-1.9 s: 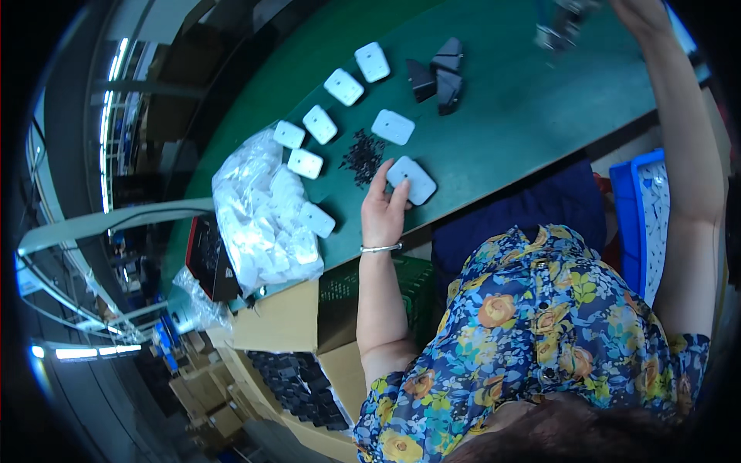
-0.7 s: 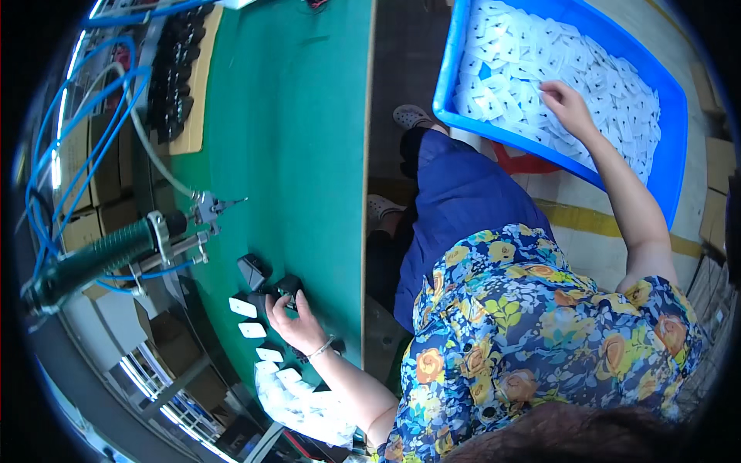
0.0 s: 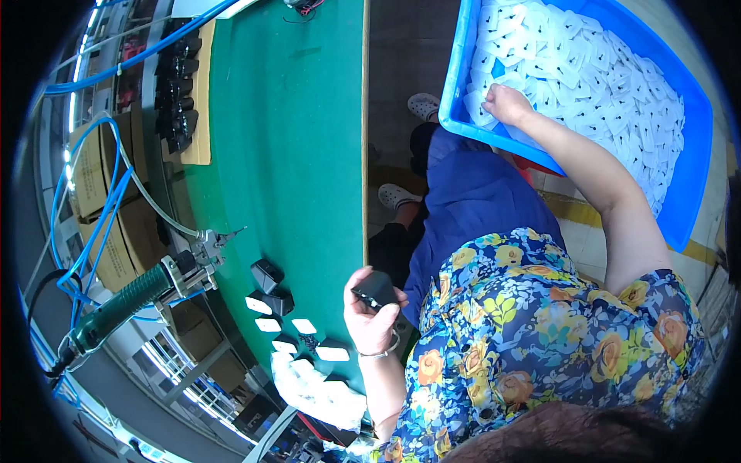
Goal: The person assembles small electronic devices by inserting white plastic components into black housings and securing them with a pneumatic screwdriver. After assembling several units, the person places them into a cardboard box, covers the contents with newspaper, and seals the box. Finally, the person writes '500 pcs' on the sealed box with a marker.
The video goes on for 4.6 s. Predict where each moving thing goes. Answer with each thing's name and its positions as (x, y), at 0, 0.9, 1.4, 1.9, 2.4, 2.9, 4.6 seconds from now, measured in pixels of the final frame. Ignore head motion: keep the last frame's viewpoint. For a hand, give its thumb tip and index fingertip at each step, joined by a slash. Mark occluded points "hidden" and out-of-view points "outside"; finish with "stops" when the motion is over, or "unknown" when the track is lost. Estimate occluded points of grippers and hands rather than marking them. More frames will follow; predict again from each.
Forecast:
black housing with circuit board: (375, 292) (447, 225) (417, 218) (398, 254) (411, 228) (408, 239) (402, 242)
white plastic cover plate: (491, 102) (484, 189) (429, 188) (423, 202) (414, 223) hidden (396, 248)
green pneumatic screwdriver: (127, 303) (127, 303) (127, 303) (127, 303) (127, 303) (127, 303) (225, 296)
left hand: (399, 308)/(366, 269) (467, 250)/(461, 198) (437, 226)/(422, 194) (375, 261)/(364, 233) unknown
right hand: (484, 107)/(491, 102) (480, 176)/(474, 174) (452, 164)/(419, 158) (431, 138)/(391, 179) (412, 173)/(370, 210) (406, 191)/(379, 209) (120, 303)/(131, 291)

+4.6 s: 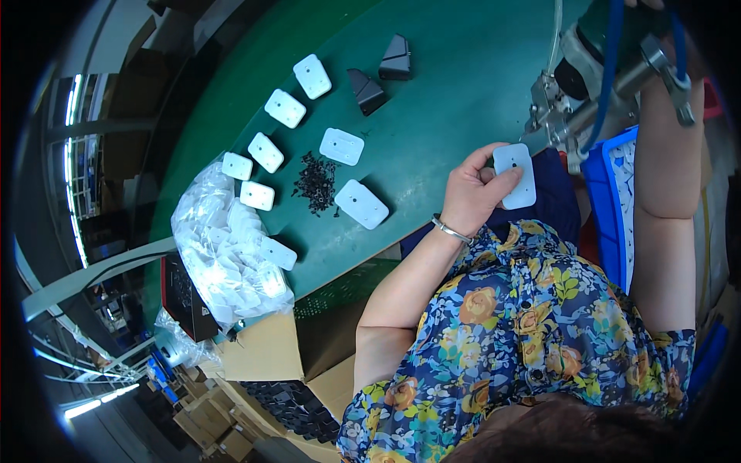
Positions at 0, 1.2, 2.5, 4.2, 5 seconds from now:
black device with white cover: (361, 204) (361, 204) (361, 204) (361, 204) (364, 185)
black housing with circuit board: (508, 176) (503, 163) (512, 166) (388, 219) (403, 269)
white plastic cover plate: (514, 176) (508, 161) (519, 164) (400, 223) (401, 266)
green pneumatic screwdriver: (602, 46) (641, 88) (645, 96) outside hidden
left hand: (515, 174)/(509, 149) (502, 160)/(498, 141) (511, 167)/(504, 148) (396, 228)/(364, 205) (391, 273)/(387, 255)

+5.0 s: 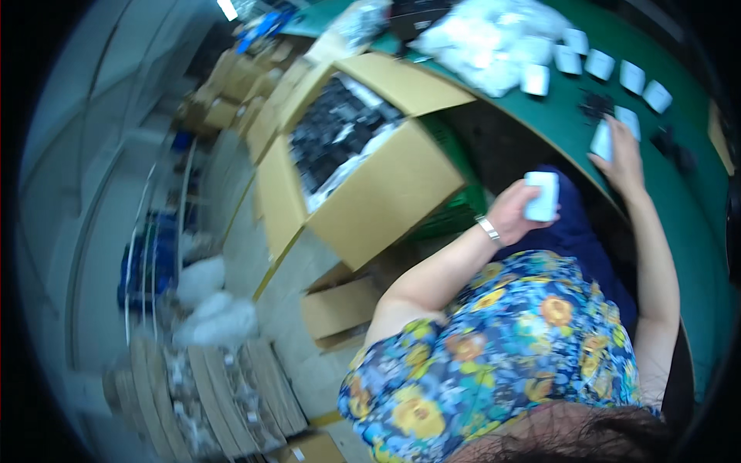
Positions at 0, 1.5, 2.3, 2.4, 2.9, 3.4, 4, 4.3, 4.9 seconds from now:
black device with white cover: (603, 141) (419, 92) (401, 98) (389, 110) (398, 148) hidden hidden hidden hidden
black housing with circuit board: (538, 199) (408, 135) hidden hidden hidden hidden hidden hidden hidden
left hand: (537, 186)/(544, 181) (428, 144)/(410, 137) (396, 118)/(396, 105) (395, 119)/(394, 106) (407, 165)/(405, 150) (377, 152)/(375, 146) (608, 92)/(615, 81) (645, 85)/(640, 80) (638, 80)/(634, 84)
right hand: (599, 156)/(610, 116) (439, 117)/(426, 83) (412, 90)/(419, 83) (396, 104)/(403, 97) (578, 157)/(576, 153) (626, 179)/(623, 173) (712, 301)/(715, 296) (712, 269)/(714, 265) (697, 237)/(695, 232)

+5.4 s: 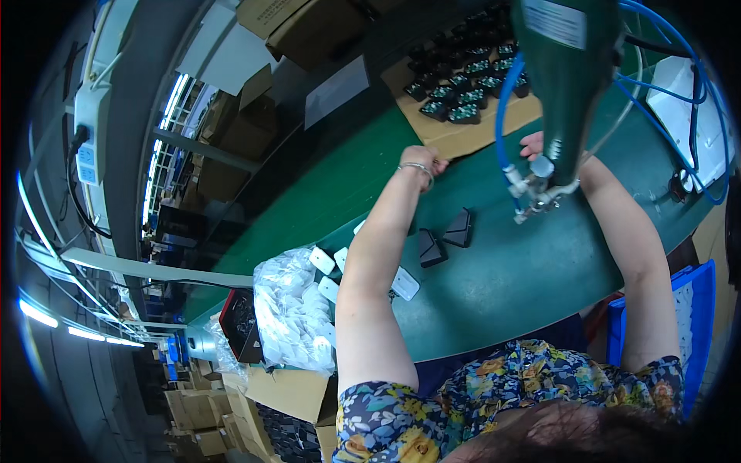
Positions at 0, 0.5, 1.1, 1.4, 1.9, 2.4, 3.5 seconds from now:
cardboard sheet loaded with black housings: (469, 87) (497, 101) (528, 99) (521, 106) (518, 113) (545, 124) (565, 159)
black plastic housing: (431, 248) (431, 248) (431, 248) (431, 248) (431, 248) (429, 238) (412, 228)
black plastic housing: (459, 229) (459, 229) (459, 229) (459, 229) (459, 229) (450, 209) (429, 207)
left hand: (434, 151)/(437, 154) (421, 147)/(427, 151) (518, 176)/(522, 172) (517, 184)/(521, 184) (507, 264)/(511, 255) (461, 208)/(456, 186) (536, 249)/(511, 212)
right hand: (529, 146)/(523, 148) (542, 160)/(534, 156) (566, 161)/(563, 167) (542, 157)/(544, 162) (591, 170)/(593, 172) (620, 180)/(623, 183) (664, 198)/(660, 198)

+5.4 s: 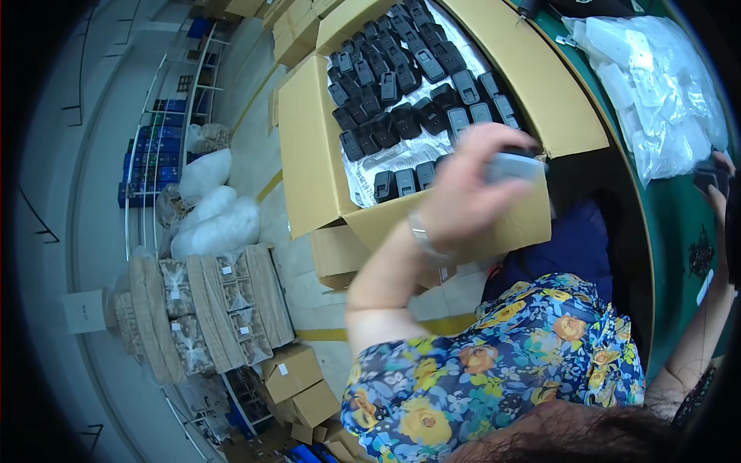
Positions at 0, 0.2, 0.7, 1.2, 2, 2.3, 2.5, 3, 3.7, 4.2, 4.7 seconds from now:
black device with white cover: (509, 169) (400, 150) (436, 144) stops
black device with white cover: (711, 177) (607, 131) (483, 125) (483, 123) (487, 121) (436, 138) (429, 144) hidden hidden (411, 160) hidden
black device with white cover: hidden hidden hidden hidden hidden hidden hidden hidden (716, 152) (711, 147) (415, 116)
black device with white cover: (729, 211) (729, 211) (729, 211) (729, 211) (729, 211) (729, 211) (729, 211) (729, 211) (708, 198) (716, 203) (657, 175)
left hand: (525, 188)/(525, 145) (414, 158)/(409, 134) (438, 171)/(452, 145) (444, 166)/(427, 128) (429, 115)/(424, 98) (411, 109)/(405, 105) (396, 128)/(410, 128) (407, 164)/(406, 143) (705, 151)/(703, 143) (721, 177)/(721, 158) (425, 124)/(423, 99)
right hand: (700, 179)/(712, 144) (602, 136)/(599, 103) (472, 126)/(475, 100) (467, 139)/(470, 102) (467, 139)/(470, 104) (421, 155)/(418, 122) (408, 162)/(402, 125) (487, 199)/(484, 180) (710, 207)/(718, 178) (708, 206)/(719, 189) (693, 162)/(681, 148)

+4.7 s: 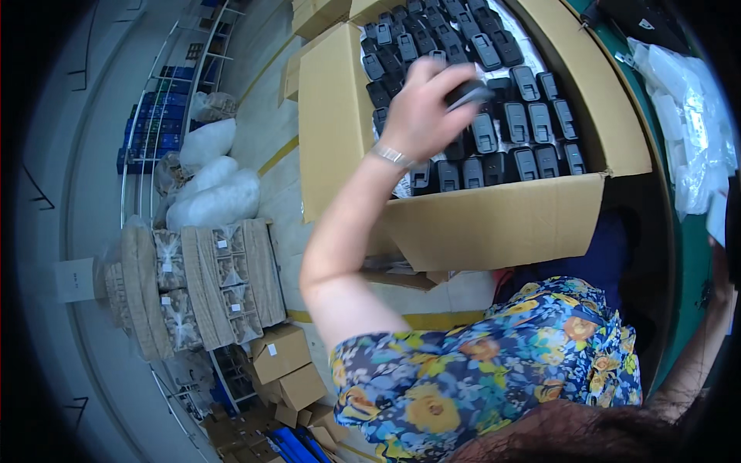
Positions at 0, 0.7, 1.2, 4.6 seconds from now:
black device with white cover: (465, 95) (411, 142) hidden hidden
black device with white cover: (700, 215) (460, 120) (402, 123) hidden
left hand: (473, 107)/(476, 77) (436, 163)/(433, 137) (399, 136)/(401, 115) (372, 270)/(370, 270)

